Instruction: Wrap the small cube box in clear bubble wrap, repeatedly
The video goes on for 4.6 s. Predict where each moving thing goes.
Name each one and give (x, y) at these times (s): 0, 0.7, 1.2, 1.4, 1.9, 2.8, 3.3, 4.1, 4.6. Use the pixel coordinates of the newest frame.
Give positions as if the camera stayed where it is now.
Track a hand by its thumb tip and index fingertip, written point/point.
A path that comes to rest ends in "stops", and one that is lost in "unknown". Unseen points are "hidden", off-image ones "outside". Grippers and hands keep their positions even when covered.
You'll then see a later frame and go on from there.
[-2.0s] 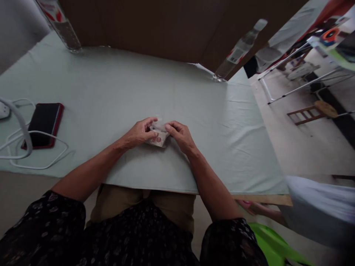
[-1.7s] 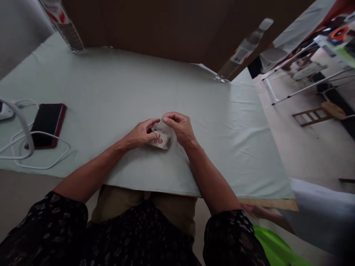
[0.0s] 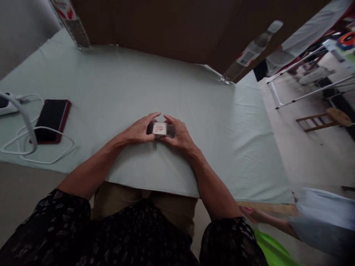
right hand: (159, 138)/(162, 115) (161, 131)/(160, 127) (173, 119)/(169, 122) (165, 129)/(163, 128) (163, 120)/(162, 122) (168, 119)/(165, 121) (162, 123)/(163, 128) (164, 126)/(163, 129) (166, 110)/(165, 113)

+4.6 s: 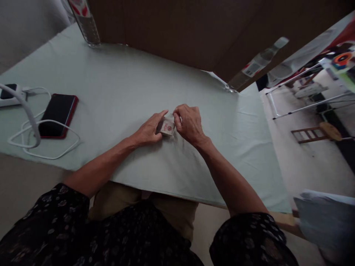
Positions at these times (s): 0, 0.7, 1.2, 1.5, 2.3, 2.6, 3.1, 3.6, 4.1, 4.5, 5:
small cream cube box with red logo: (167, 129) (168, 134) (168, 134) (168, 134) (168, 134) (168, 134) (192, 118) (206, 121) (206, 121) (206, 121) (201, 115)
clear bubble wrap sheet: (167, 128) (166, 126) (168, 127) (169, 126) (171, 122) (169, 127) (166, 127) stops
left hand: (160, 135)/(170, 110) (160, 124)/(163, 118) (160, 122)/(161, 117) (161, 128)/(157, 127) (161, 123)/(161, 105) (155, 128)/(151, 125) (152, 143)/(156, 124) (151, 141)/(156, 119) (155, 129)/(156, 113) (154, 144)/(161, 121) (152, 136)/(159, 114)
right hand: (175, 113)/(172, 115) (189, 89)/(184, 95) (180, 122)/(180, 127) (181, 121)/(180, 124) (189, 116)/(180, 118) (170, 146)/(177, 153) (186, 122)/(189, 110) (170, 136)/(171, 118) (174, 147)/(173, 126) (184, 135)/(182, 128) (193, 120)/(200, 109)

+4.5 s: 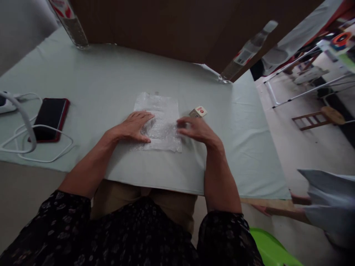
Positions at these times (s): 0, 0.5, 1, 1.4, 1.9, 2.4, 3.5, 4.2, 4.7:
small cream cube box with red logo: (199, 113) (192, 107) (157, 122) (157, 123) (157, 123) (157, 123) (158, 127) (156, 129) hidden
left hand: (149, 141)/(154, 117) (146, 132)/(152, 110) (146, 134)/(152, 110) (145, 134)/(152, 112) (143, 123)/(152, 110) (149, 125)/(148, 123) (155, 122)/(150, 124) (155, 123)/(151, 125) (136, 120)/(135, 116)
right hand: (178, 129)/(176, 122) (185, 113)/(192, 102) (158, 129)/(155, 113) (157, 130)/(155, 115) (160, 153)/(160, 144) (163, 149)/(160, 147) (162, 121)/(161, 124) (155, 129)/(155, 131) (149, 133)/(150, 128)

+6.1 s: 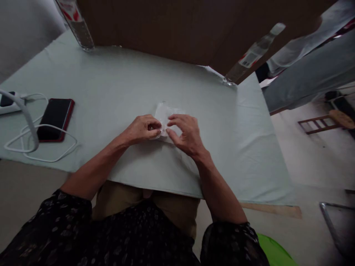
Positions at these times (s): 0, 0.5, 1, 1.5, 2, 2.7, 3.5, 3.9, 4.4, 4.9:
clear bubble wrap sheet: (165, 123) (169, 124) (164, 119) (165, 122) (164, 122) (166, 123) (162, 134) (162, 130) (160, 132) (159, 132)
left hand: (159, 131)/(160, 129) (162, 132)/(163, 128) (163, 132)/(165, 129) (166, 132)/(163, 122) (163, 134)/(166, 122) (162, 134)/(169, 126) (161, 133)/(158, 128) (159, 132)/(164, 121) (156, 129)/(161, 118) (157, 129)/(161, 115)
right hand: (169, 128)/(168, 127) (174, 131)/(185, 122) (165, 126)/(172, 113) (168, 138)/(166, 118) (172, 126)/(169, 113) (163, 115)/(168, 115) (162, 142)/(158, 132) (166, 122)/(167, 126) (159, 136)/(161, 131) (163, 129)/(163, 127)

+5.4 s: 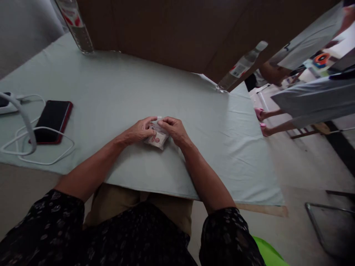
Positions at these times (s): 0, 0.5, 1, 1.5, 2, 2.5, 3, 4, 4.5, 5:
small cream cube box with red logo: (158, 138) (156, 132) (159, 134) (154, 134) (156, 131) (155, 131) (154, 130) (151, 130) (154, 136) (152, 134)
clear bubble wrap sheet: (158, 135) (156, 133) (157, 135) (155, 135) (157, 133) (155, 133) (155, 132) (153, 131) (157, 134) (153, 128)
left hand: (156, 134)/(161, 119) (156, 123)/(157, 118) (158, 126)/(160, 124) (157, 125)/(160, 127) (155, 128)/(157, 125) (152, 126)/(154, 116) (150, 131)/(152, 112) (156, 134)/(156, 112) (154, 131)/(157, 112) (152, 122)/(153, 119)
right hand: (158, 122)/(160, 125) (160, 125)/(158, 126) (161, 130)/(162, 120) (159, 131)/(156, 131) (158, 135)/(157, 122) (159, 135)/(162, 116) (161, 130)/(161, 124) (156, 129)/(155, 128) (165, 109)/(162, 111) (169, 97)/(171, 98)

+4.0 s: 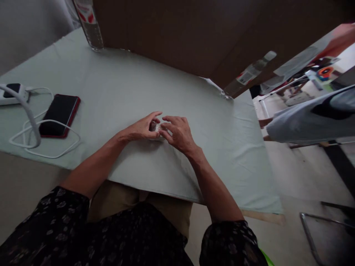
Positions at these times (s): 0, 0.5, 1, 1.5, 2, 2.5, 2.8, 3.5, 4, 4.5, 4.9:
small cream cube box with red logo: (159, 131) (162, 137) (162, 136) (162, 136) (162, 136) (162, 136) (162, 136) (185, 130) (206, 136) stops
clear bubble wrap sheet: (158, 132) (162, 136) (158, 129) (161, 128) (162, 133) (161, 125) (159, 126) (159, 134) stops
left hand: (161, 135)/(162, 113) (160, 132)/(163, 114) (158, 123)/(158, 120) (163, 128)/(157, 125) (139, 120)/(138, 121) (155, 120)/(157, 116) (155, 114)/(157, 119) (153, 145)/(159, 122) (156, 143)/(161, 119) (150, 150)/(158, 123) (155, 142)/(159, 119)
right hand: (161, 130)/(159, 129) (171, 111)/(168, 113) (176, 99)/(178, 100) (173, 125)/(173, 131) (181, 128)/(182, 122) (178, 122)/(173, 122) (171, 135)/(168, 132) (180, 134)/(183, 122) (175, 142)/(179, 127) (167, 158)/(171, 133) (173, 138)/(173, 127)

